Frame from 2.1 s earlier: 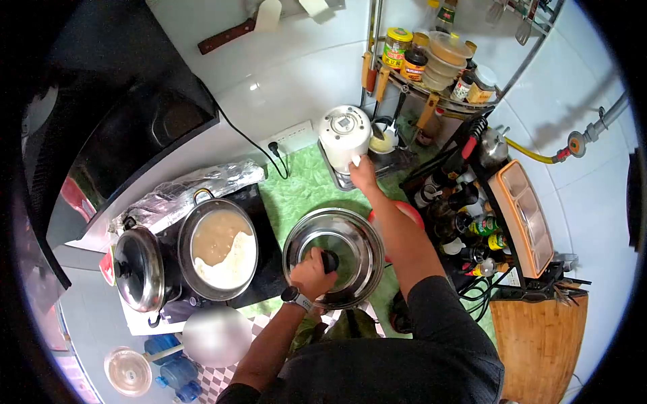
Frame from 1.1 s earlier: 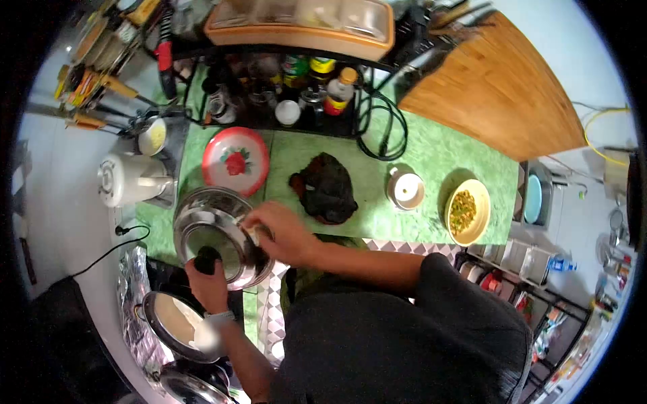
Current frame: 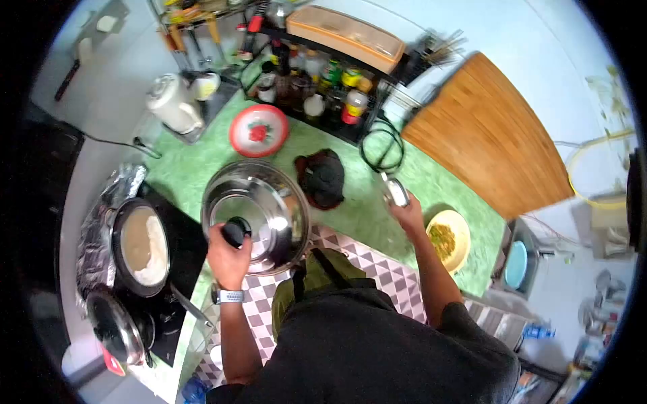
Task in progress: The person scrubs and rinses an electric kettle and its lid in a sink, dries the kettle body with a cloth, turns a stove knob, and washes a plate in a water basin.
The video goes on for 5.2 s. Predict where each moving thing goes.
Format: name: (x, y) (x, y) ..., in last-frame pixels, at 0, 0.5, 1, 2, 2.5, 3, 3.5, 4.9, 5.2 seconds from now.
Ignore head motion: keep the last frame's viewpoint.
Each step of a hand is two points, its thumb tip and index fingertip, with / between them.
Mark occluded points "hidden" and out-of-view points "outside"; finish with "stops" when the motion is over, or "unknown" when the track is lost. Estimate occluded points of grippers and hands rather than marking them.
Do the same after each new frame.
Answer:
steel pot lid with black knob: (255, 217) (282, 256) (303, 303) (259, 380) (262, 390) (280, 402) (290, 399) outside outside
round white kettle lid: (396, 192) (497, 291) (542, 294) (290, 207) (176, 131) (145, 83) (153, 85) stops
left hand: (244, 238)/(225, 226) (276, 275)/(255, 264) (300, 320)/(279, 317) (269, 395)/(253, 398) (274, 403)/outside outside outside outside outside
right hand: (391, 204)/(394, 194) (502, 304)/(510, 282) (541, 300)/(544, 298) (320, 207)/(297, 181) (190, 157)/(186, 136) (152, 101)/(144, 91) (159, 102)/(150, 92) (273, 143)/(275, 150) (279, 152)/(281, 157)

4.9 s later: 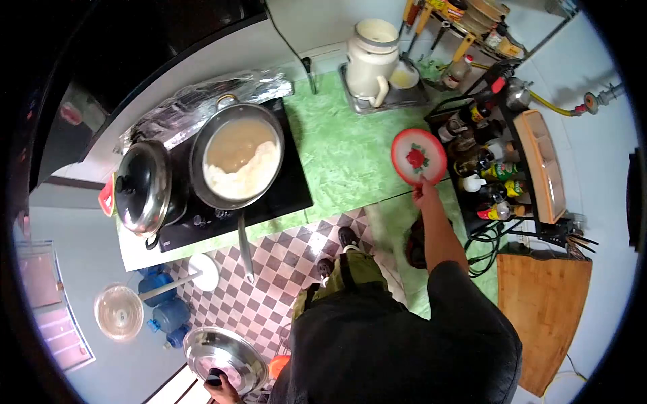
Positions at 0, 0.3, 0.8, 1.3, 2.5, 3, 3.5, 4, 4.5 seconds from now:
steel pot lid with black knob: (224, 362) (206, 351) (190, 336) (394, 236) (404, 157) stops
red-rimmed plate with rose pattern: (419, 158) (417, 173) (433, 298) (450, 352) outside outside outside (461, 397) outside
left hand: (220, 376)/(208, 379) (202, 369)/(191, 369) (175, 365)/(155, 356) (386, 235)/(372, 201) (431, 320)/(440, 307) (357, 344)/(356, 342) (368, 370)/(368, 364) outside outside
right hand: (421, 175)/(417, 181) (427, 195)/(426, 201) (435, 319)/(435, 323) (447, 370)/(450, 362) outside outside outside (454, 402)/(453, 401) outside

